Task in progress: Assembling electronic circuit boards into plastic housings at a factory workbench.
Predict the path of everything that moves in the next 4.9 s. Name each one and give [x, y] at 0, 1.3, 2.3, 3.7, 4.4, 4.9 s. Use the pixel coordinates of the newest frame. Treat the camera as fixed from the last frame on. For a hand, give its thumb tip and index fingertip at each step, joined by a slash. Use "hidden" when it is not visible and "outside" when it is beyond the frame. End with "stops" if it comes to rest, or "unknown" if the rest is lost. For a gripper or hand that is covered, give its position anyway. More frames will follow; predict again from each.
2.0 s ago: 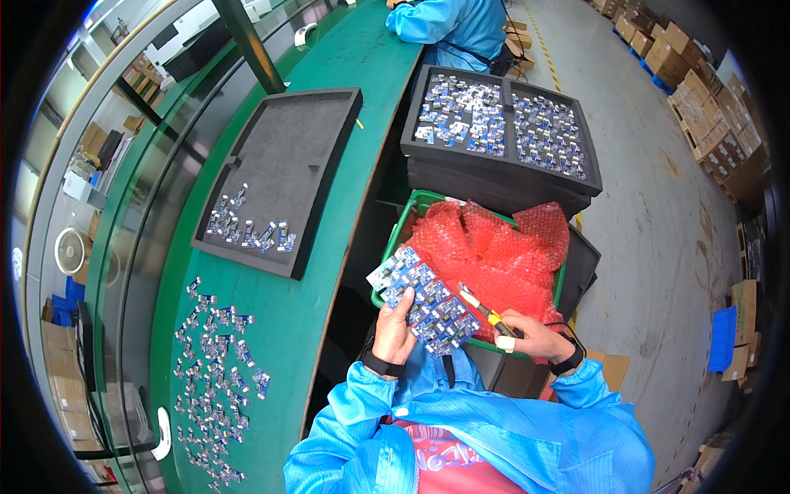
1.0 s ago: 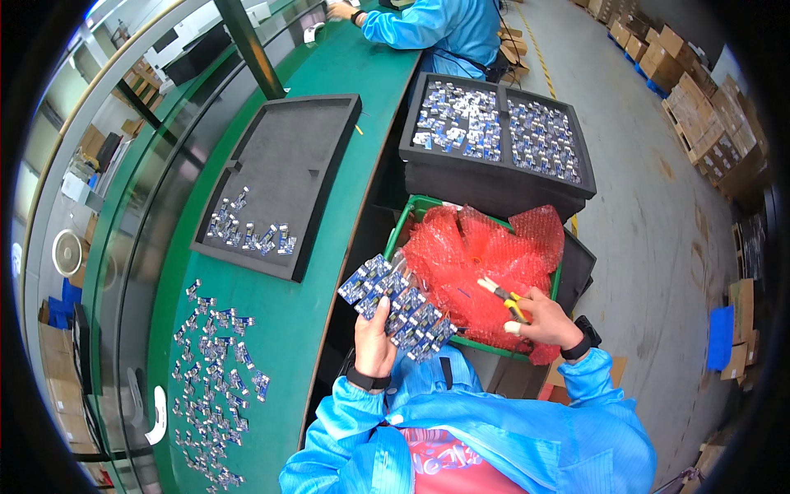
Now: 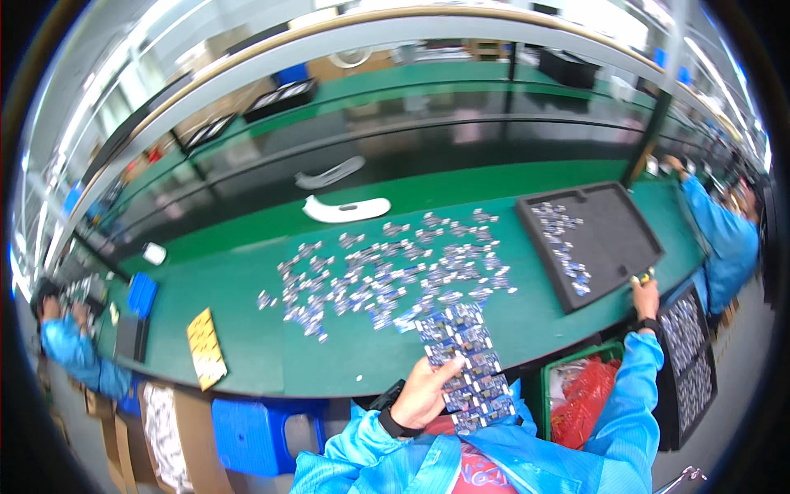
panel of blue circuit boards: [467, 368] [234, 333] stops
white curved plastic housing: [347, 211] [383, 209] [316, 355] [309, 195] [323, 175] [323, 175]
white curved plastic housing: [331, 175] [331, 175] [331, 175] [418, 162] [405, 160] [361, 353]
left hand: [460, 360]/[466, 345] [243, 344]/[232, 328] [338, 364]/[341, 344] [302, 192]/[305, 186] [309, 219]/[304, 203] [379, 390]/[390, 369]
right hand: [634, 279]/[648, 283] [378, 221]/[373, 202] [352, 246]/[348, 238] [434, 158]/[430, 152] [433, 191]/[425, 177] [404, 397]/[396, 362]

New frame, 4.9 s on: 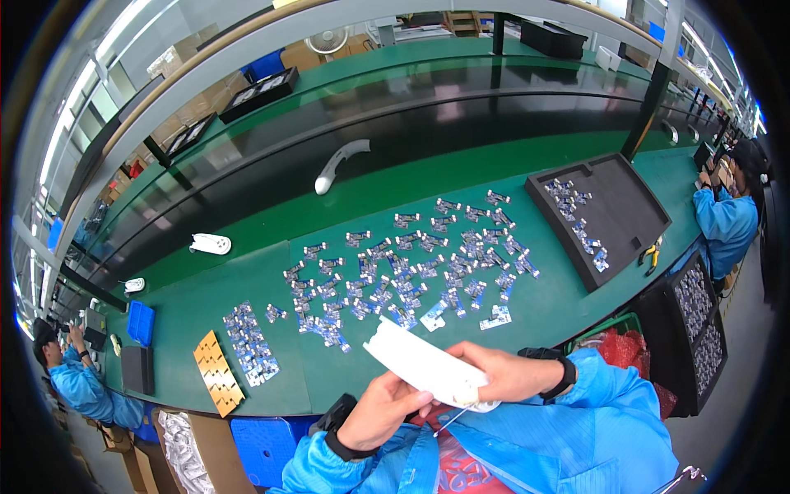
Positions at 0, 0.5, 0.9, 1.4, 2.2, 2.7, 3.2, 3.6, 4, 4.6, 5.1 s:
white curved plastic housing: [430, 367] [412, 390] [351, 405] [325, 410] [396, 379] [400, 374] [397, 368] [405, 370] [407, 365] [255, 224] [266, 209]
small blue circuit board: [337, 340] [337, 340] [337, 340] [325, 337] [396, 383] [398, 378] [398, 368] [402, 368] [407, 365] [240, 221] [254, 208]
left hand: [428, 393]/[435, 368] [419, 410]/[421, 378] [367, 421]/[353, 388] [355, 426]/[336, 393] [428, 400]/[414, 361] [425, 395]/[417, 360] [411, 378]/[413, 353] [407, 376]/[411, 357] [406, 374]/[412, 357] [231, 228]/[237, 228] [253, 219]/[249, 237]
right hand: [456, 397]/[439, 360] [460, 390]/[444, 362] [370, 347]/[364, 338] [348, 339]/[344, 334] [432, 392]/[410, 377] [431, 385]/[411, 372] [432, 380]/[414, 363] [439, 369]/[425, 351] [437, 368]/[431, 357] [471, 311]/[462, 296] [474, 298]/[467, 290]

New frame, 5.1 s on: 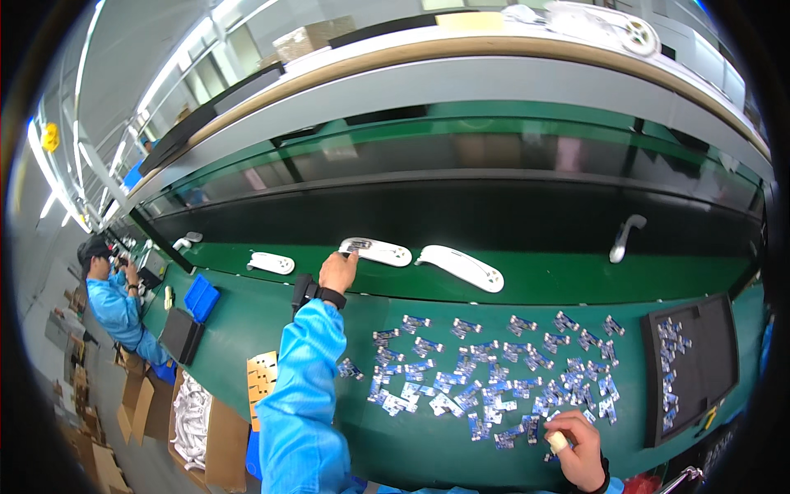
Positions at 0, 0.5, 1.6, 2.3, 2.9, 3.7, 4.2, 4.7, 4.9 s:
white curved plastic housing: [374, 252] [521, 263] stops
white curved plastic housing: [462, 267] [484, 274] outside outside outside [463, 491] [384, 440] [308, 256] [334, 255]
small blue circuit board: [360, 246] [512, 260] stops
small blue circuit board: [512, 421] [512, 421] [509, 427] [453, 493] outside [463, 488] [372, 423] [297, 253] [320, 255]
left hand: [355, 251]/[346, 268] [456, 256]/[465, 256] outside/[430, 466] outside/[464, 473] outside/[464, 474] [454, 487]/[468, 466] [371, 395]/[384, 376] [293, 255]/[298, 255] [297, 250]/[312, 268]
right hand: [551, 436]/[548, 426] [552, 444]/[548, 432] [520, 442]/[512, 433] outside/[461, 492] outside [493, 488]/[492, 471] [518, 456]/[530, 430] [516, 451]/[512, 438] [522, 443]/[518, 432]

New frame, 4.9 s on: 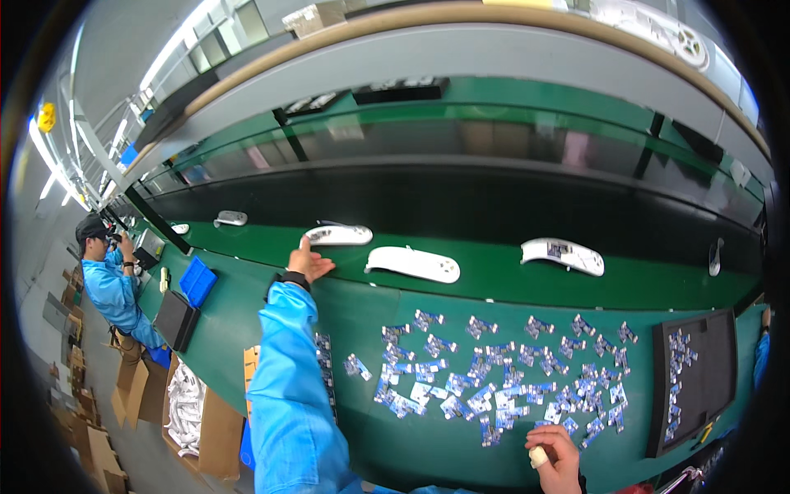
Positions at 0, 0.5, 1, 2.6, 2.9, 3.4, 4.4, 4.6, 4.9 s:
white curved plastic housing: [413, 263] [435, 267] [241, 443] outside outside outside [485, 485] [425, 328] [409, 228]
small blue circuit board: hidden hidden hidden outside outside outside [476, 483] [405, 323] [396, 222]
left hand: [304, 234]/[319, 254] [401, 248]/[415, 250] [231, 408]/[246, 381] outside/[484, 486] outside/[489, 480] outside/[492, 479] [442, 435]/[459, 414] [372, 282]/[385, 273] [382, 222]/[387, 222]
right hand: [537, 450]/[534, 439] [526, 464]/[523, 455] [425, 424]/[427, 411] outside outside outside [530, 477]/[549, 452] [549, 463]/[557, 447] [554, 454]/[551, 443]

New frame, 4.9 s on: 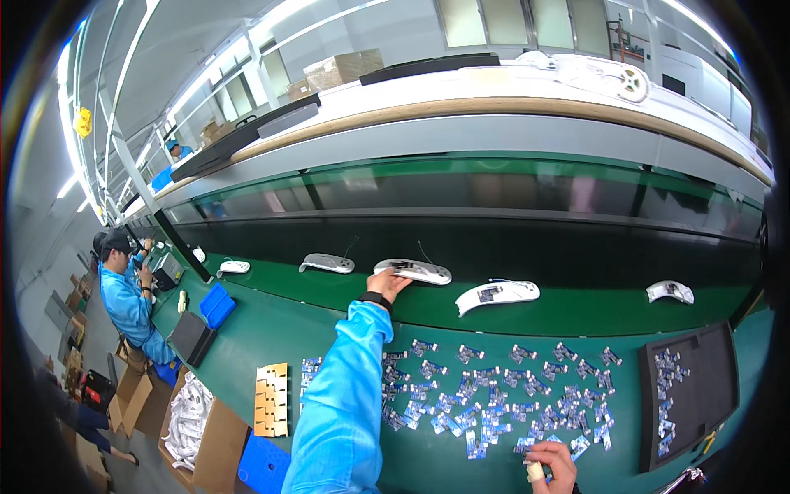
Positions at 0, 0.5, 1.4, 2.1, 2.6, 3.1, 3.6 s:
white curved plastic housing: [412, 270] [449, 275] stops
white curved plastic housing: [327, 263] [345, 262] [335, 369] outside outside outside outside
small blue circuit board: [401, 266] [439, 272] stops
small blue circuit board: [476, 447] [476, 447] [478, 446] [498, 486] outside stops
left hand: [391, 267]/[396, 268] [344, 266]/[347, 274] [296, 363]/[303, 348] outside/[408, 466] outside/[464, 489] stops
right hand: [537, 467]/[534, 456] [541, 461]/[533, 450] [500, 463]/[493, 450] [507, 492]/[505, 484] outside outside outside

